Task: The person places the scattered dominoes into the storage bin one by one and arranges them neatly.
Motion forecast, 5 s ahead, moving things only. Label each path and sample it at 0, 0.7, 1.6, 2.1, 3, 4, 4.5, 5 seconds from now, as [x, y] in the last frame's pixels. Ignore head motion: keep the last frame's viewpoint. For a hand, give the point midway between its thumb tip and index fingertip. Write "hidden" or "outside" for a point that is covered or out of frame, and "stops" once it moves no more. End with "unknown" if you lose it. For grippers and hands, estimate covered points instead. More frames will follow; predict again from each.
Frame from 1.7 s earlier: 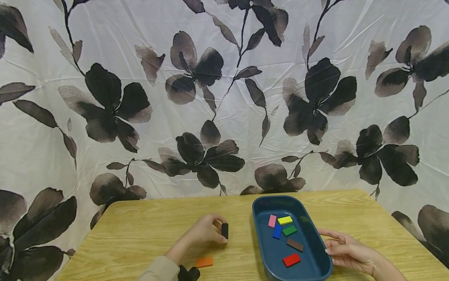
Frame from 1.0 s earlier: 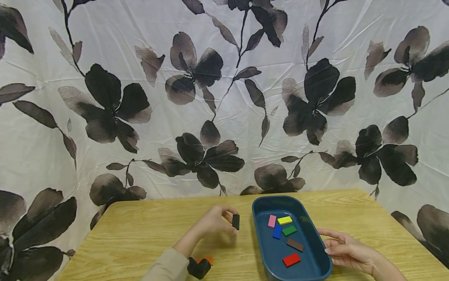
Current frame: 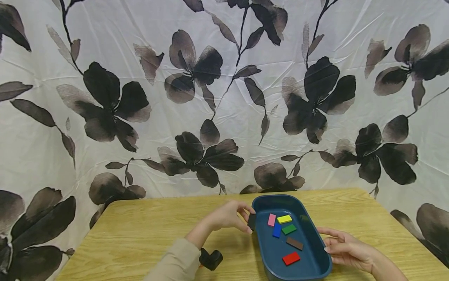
black domino: [252, 222] [267, 227] [279, 231] [282, 234] [281, 242] [278, 245] stops
left hand: [246, 221] [261, 226] [275, 231] [276, 233] [275, 243] [266, 225] [232, 234] [200, 245]

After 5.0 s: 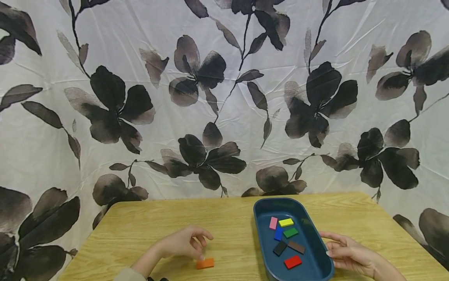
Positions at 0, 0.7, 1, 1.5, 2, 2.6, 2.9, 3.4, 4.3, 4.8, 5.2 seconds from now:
orange domino: [205, 264] [205, 264] [205, 263] [207, 257] [214, 245] [229, 234] [236, 227] [248, 217] [261, 202] [265, 204] [273, 204]
left hand: [202, 247] [198, 263] [197, 263] [199, 256] [206, 245] [220, 233] [228, 228] [239, 218] [252, 203] [256, 205] [263, 205]

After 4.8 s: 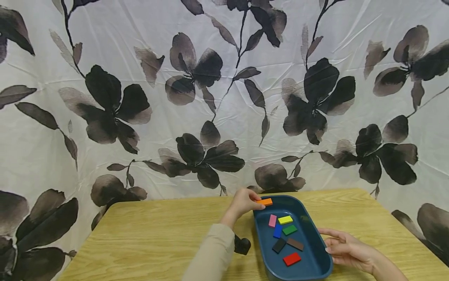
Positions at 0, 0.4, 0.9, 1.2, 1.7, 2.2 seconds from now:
orange domino: [264, 202] [271, 202] [282, 207] [285, 211] [285, 219] [284, 222]
left hand: [255, 203] [262, 203] [272, 208] [276, 212] [277, 219] [276, 221]

